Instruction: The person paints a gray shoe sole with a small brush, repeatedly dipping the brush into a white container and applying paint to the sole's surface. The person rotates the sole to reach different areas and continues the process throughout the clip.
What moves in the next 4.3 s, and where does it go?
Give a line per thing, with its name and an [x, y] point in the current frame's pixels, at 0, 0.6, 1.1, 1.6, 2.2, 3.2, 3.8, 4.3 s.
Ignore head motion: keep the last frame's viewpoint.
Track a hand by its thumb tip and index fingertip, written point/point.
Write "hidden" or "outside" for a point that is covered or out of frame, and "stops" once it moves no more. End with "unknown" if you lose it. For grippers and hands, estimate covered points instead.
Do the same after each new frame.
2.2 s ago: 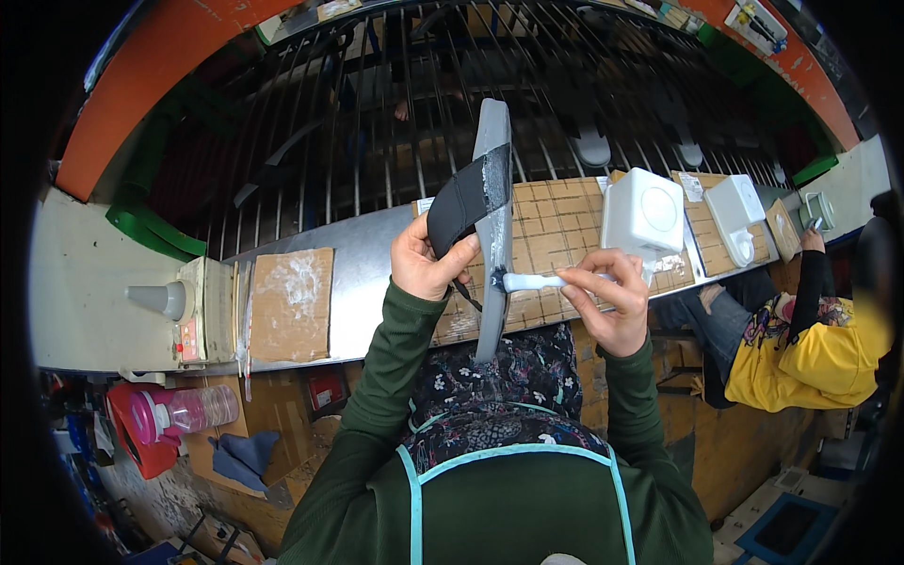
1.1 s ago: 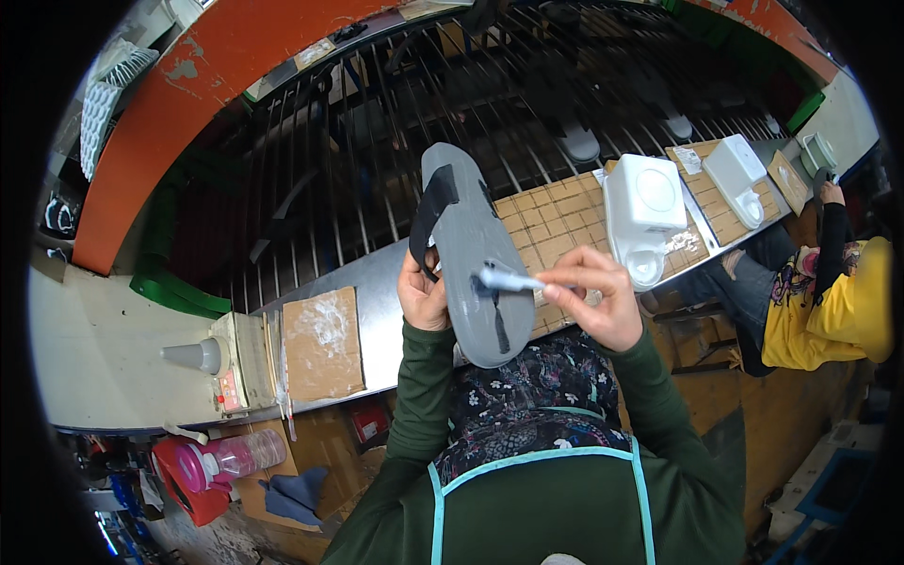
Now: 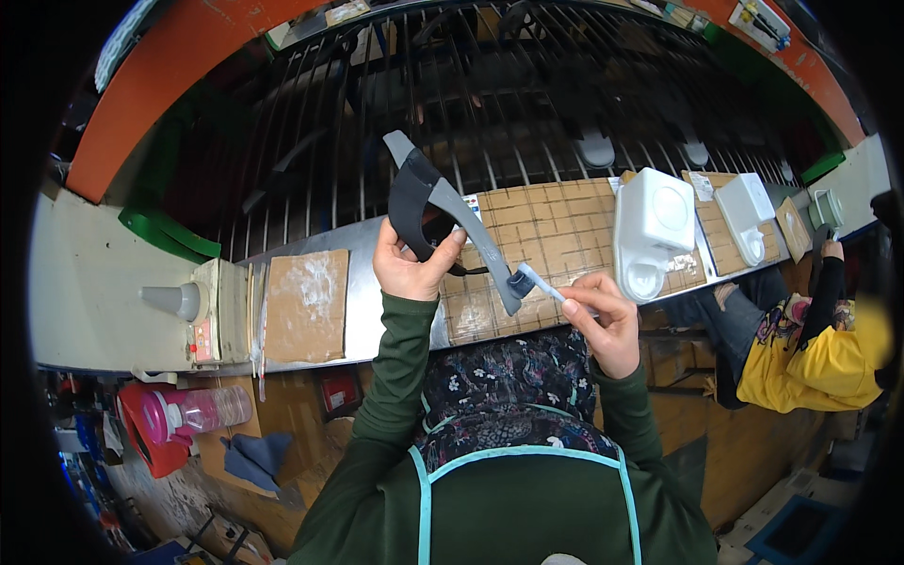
small white-handled brush: [548, 290] [544, 253] [550, 266] [555, 259] [561, 227] [554, 194] [543, 174] [498, 248]
gray sandal sole with black strap: [449, 212] [430, 224] [402, 231] [411, 217] [446, 221] [447, 214] [425, 195] [384, 221]
left hand: [458, 234]/[426, 210] [476, 254]/[443, 220] [470, 238]/[433, 217] [462, 210]/[433, 187] [478, 181]/[469, 183] [476, 161]/[486, 181] [420, 176]/[442, 175] [423, 241]/[420, 207]
right hand: [565, 306]/[557, 292] [563, 267]/[561, 249] [565, 280]/[564, 263] [567, 275]/[568, 257] [578, 246]/[580, 223] [582, 206]/[573, 185] [564, 191]/[560, 173] [515, 263]/[512, 238]

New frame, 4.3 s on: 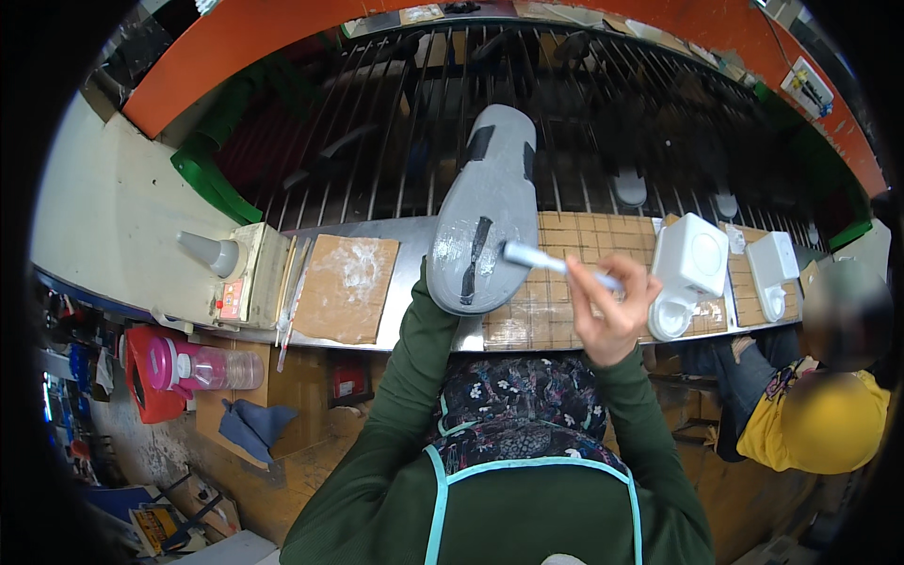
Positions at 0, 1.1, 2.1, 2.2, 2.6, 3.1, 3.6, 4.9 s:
small white-handled brush: [554, 264] [565, 207] [617, 298] [615, 300] [609, 295] [605, 301] [660, 350] [671, 338]
gray sandal sole with black strap: [484, 212] [515, 265] [454, 138] [450, 139] [444, 142] [435, 145] stops
gray sandal sole with black strap: [626, 169] [626, 169] [626, 169] [626, 169] [626, 169] [626, 169] [638, 155] [667, 282]
left hand: [477, 247]/[479, 214] [482, 287]/[493, 238] [444, 158]/[459, 159] [447, 158]/[462, 158] [461, 137]/[468, 145] [572, 184]/[569, 194] [607, 181]/[596, 163] [536, 292]/[545, 246]
right hand: [566, 281]/[569, 256] [583, 237]/[588, 215] [614, 307]/[605, 303] [613, 307]/[604, 303] [609, 305]/[597, 300] [606, 311]/[593, 302] [662, 359]/[659, 356] [673, 347]/[669, 342]

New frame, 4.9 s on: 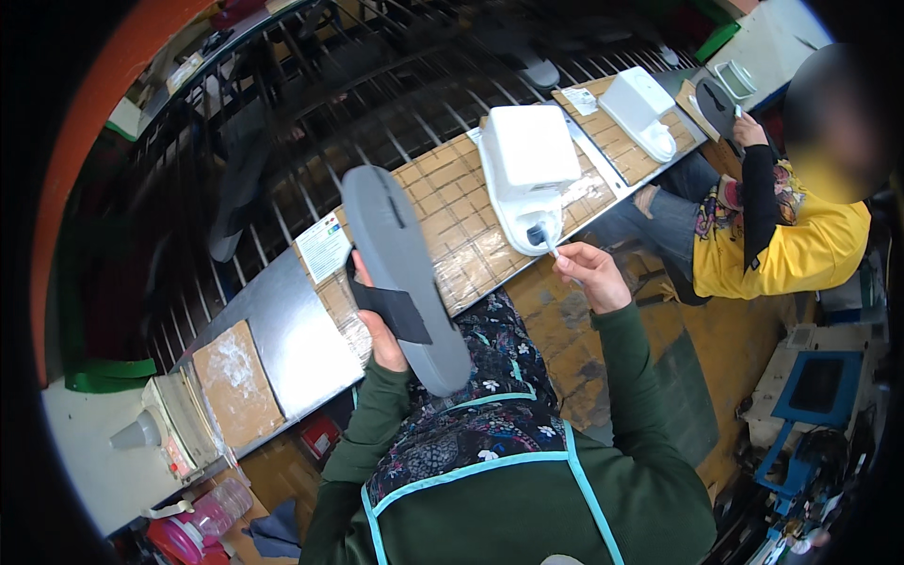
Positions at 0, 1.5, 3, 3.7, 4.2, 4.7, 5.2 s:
small white-handled brush: [551, 246] [453, 181] [449, 197] [439, 230] [434, 240] [427, 255] [421, 275]
gray sandal sole with black strap: [404, 280] [357, 314] [319, 325] [302, 334] [291, 334] [276, 336] [258, 345]
left hand: [356, 309]/[354, 245] [395, 369]/[407, 310] [360, 339]/[376, 274] [355, 327]/[379, 270] [349, 308]/[374, 260] [336, 305]/[362, 249] [321, 304]/[356, 239]
right hand: [559, 254]/[552, 251] [464, 193]/[461, 174] [460, 208]/[457, 187] [452, 237]/[447, 216] [446, 245]/[440, 227] [441, 262]/[433, 244] [431, 280]/[421, 261]

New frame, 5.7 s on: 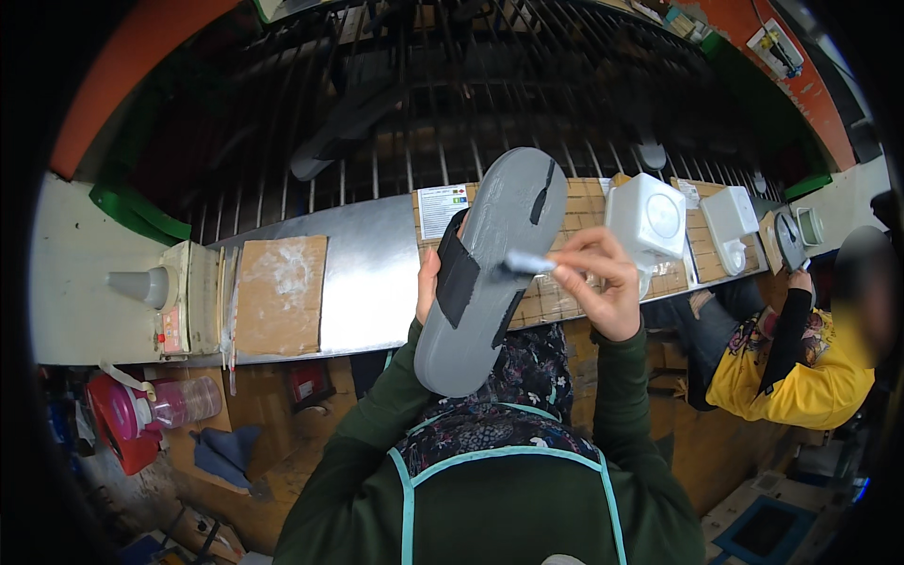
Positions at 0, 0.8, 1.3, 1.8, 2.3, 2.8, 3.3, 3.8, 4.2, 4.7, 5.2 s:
small white-handled brush: [542, 266] [528, 265] [527, 268] [524, 283] [520, 298] [524, 289] [533, 266] [542, 309] [528, 293] [527, 279] [529, 290]
gray sandal sole with black strap: [489, 271] [480, 263] [477, 262] [476, 255] [475, 249] [485, 256] [482, 266] [451, 235] [455, 244] stops
left hand: [422, 246]/[479, 221] [444, 264]/[460, 214] [445, 261]/[468, 220] [444, 250]/[466, 212] [438, 241]/[463, 204] [415, 241]/[467, 216] [506, 334]/[443, 217] [492, 320]/[417, 192] [493, 337]/[435, 203] [491, 345]/[445, 206] [487, 341]/[444, 199]
right hand: [555, 272]/[551, 257] [536, 283]/[543, 264] [541, 281]/[542, 262] [536, 295]/[537, 277] [537, 305]/[535, 290] [533, 293]/[532, 275] [544, 280]/[541, 267] [555, 320]/[553, 304] [543, 309]/[544, 291] [545, 296]/[547, 277] [548, 301]/[548, 284]

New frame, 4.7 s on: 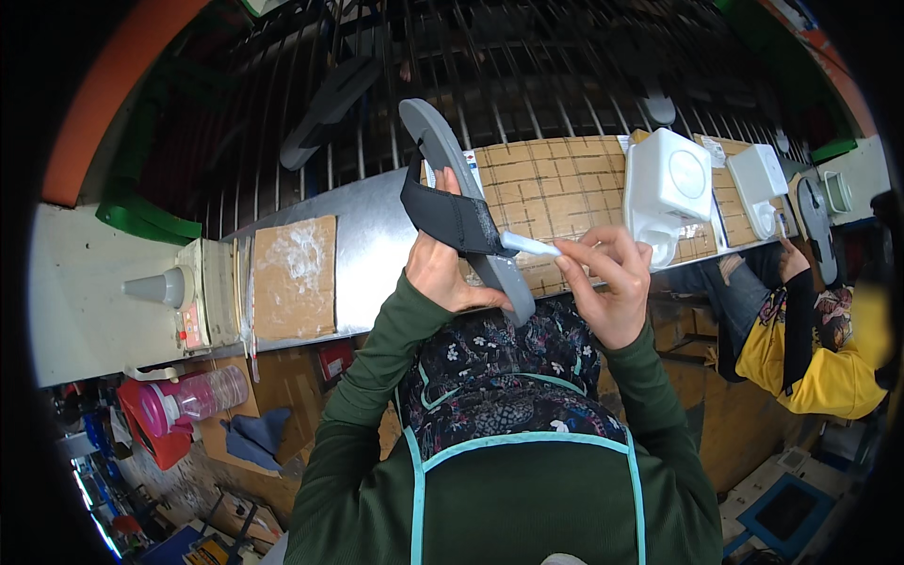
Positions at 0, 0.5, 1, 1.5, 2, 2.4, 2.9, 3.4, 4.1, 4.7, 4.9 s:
small white-handled brush: [540, 247] [543, 259] [550, 264] [561, 256] [570, 240] [581, 223] [582, 203] [580, 188] [566, 202] [568, 221] [571, 229]
gray sandal sole with black strap: [465, 215] [467, 211] [469, 201] [471, 190] [487, 183] [501, 177] [513, 184] [538, 208] [555, 248] [554, 272] [553, 273]
left hand: [508, 318]/[447, 175] [503, 314]/[446, 168] [500, 304]/[443, 148] [498, 279]/[440, 129] [501, 237]/[449, 126] [510, 203]/[489, 137] [491, 155]/[524, 174] [489, 173]/[542, 188] [467, 179]/[563, 230] [474, 194]/[565, 231] [474, 194]/[569, 228]
right hand: [561, 265]/[561, 245] [564, 270]/[562, 253] [574, 273]/[571, 255] [575, 269]/[577, 249] [583, 252]/[583, 230] [594, 233]/[595, 212] [604, 214]/[603, 191] [607, 199]/[608, 177] [596, 212]/[591, 190] [595, 228]/[590, 211] [594, 234]/[592, 217]

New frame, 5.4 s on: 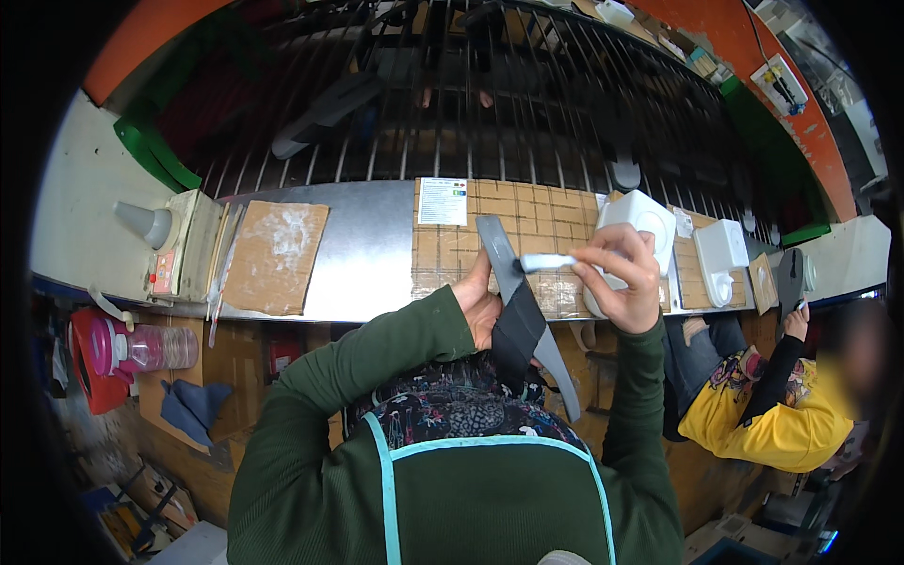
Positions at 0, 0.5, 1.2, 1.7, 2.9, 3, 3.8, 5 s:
small white-handled brush: [557, 261] [550, 273] [529, 286] [550, 273] [554, 270] [554, 271] [545, 260] [549, 302]
gray sandal sole with black strap: [524, 315] [521, 319] [512, 318] [514, 308] [517, 309] [517, 309] hidden [463, 178]
left hand: [473, 230]/[552, 282] [483, 237]/[542, 292] [494, 269]/[522, 273] [487, 243]/[527, 269] [496, 240]/[535, 281] [496, 240]/[535, 281] unknown
right hand: [575, 268]/[575, 253] [570, 279]/[566, 263] [546, 287]/[547, 273] [564, 279]/[566, 264] [573, 276]/[574, 259] [573, 278]/[573, 260] [557, 269]/[560, 253] [509, 297]/[490, 291]

